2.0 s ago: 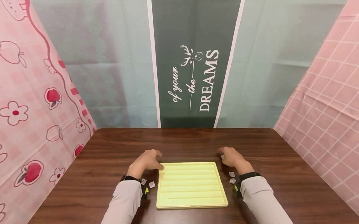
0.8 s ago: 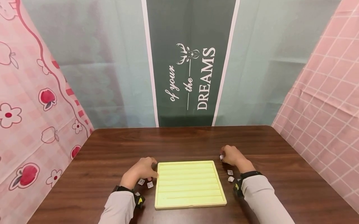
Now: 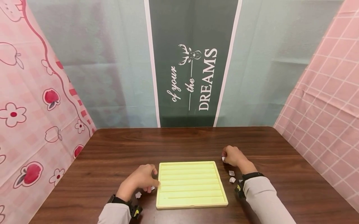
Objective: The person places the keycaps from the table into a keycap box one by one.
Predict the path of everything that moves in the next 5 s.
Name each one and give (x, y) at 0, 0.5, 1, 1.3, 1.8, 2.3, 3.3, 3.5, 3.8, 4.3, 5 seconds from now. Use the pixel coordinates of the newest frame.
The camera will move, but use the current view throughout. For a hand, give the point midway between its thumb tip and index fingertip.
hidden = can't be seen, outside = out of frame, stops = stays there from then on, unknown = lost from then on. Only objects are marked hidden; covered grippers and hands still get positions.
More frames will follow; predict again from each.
small white keycap: (223, 159) (223, 158) (223, 157) (222, 157) (222, 157) (223, 157) (220, 153) (219, 154) (217, 153) (212, 153) (207, 154)
left hand: (161, 182) (163, 188) (162, 186) (162, 187) (162, 189) stops
right hand: (230, 160) (229, 160) (227, 159) (226, 158) (226, 158) (227, 158) (224, 155) (222, 156) (220, 156) (217, 155) (211, 156)

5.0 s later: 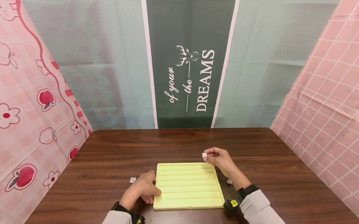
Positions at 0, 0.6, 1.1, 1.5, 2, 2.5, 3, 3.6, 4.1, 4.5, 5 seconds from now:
small white keycap: (205, 155) (204, 155) (193, 160) (188, 164) (183, 164) (178, 162) (174, 162) (170, 162) (166, 165) (163, 166) (162, 166)
right hand: (209, 157) (208, 157) (197, 163) (192, 168) (187, 168) (183, 165) (178, 165) (174, 166) (169, 169) stops

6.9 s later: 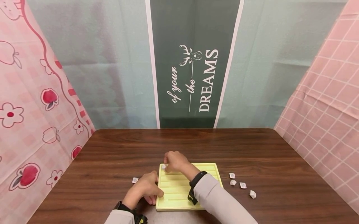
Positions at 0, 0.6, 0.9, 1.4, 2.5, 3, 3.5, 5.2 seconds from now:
right hand: (169, 170) (170, 172) (172, 171) (172, 171) (192, 170) (203, 171) (213, 171) (231, 178)

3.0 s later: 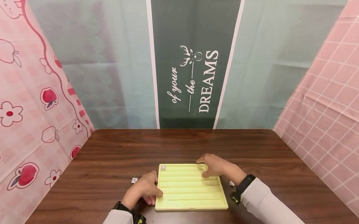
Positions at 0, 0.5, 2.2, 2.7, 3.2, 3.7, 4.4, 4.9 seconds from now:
small white keycap: (231, 176) (231, 176) (231, 176) (230, 175) (229, 175) (227, 166) (226, 161) (225, 159)
right hand: (203, 172) (213, 172) (231, 178) (232, 180) (232, 178) (230, 169) (229, 163) (229, 161)

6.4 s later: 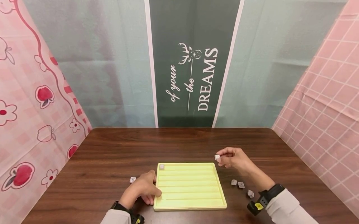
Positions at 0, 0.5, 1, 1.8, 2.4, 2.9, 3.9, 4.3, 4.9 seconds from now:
small white keycap: (217, 158) (215, 160) (214, 159) (206, 159) (198, 160) (192, 162) (180, 164) (176, 165) (172, 167)
right hand: (222, 159) (220, 161) (219, 160) (210, 161) (202, 162) (197, 164) (184, 167) (180, 168) (177, 170)

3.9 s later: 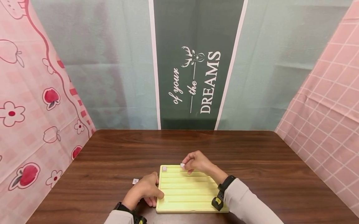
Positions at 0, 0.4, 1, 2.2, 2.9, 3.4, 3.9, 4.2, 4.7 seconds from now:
small white keycap: (183, 166) (179, 167) (175, 169) (170, 169) stops
right hand: (186, 169) (183, 170) (179, 172) (174, 172) (174, 171) (173, 172) (173, 172) (174, 170) (178, 170)

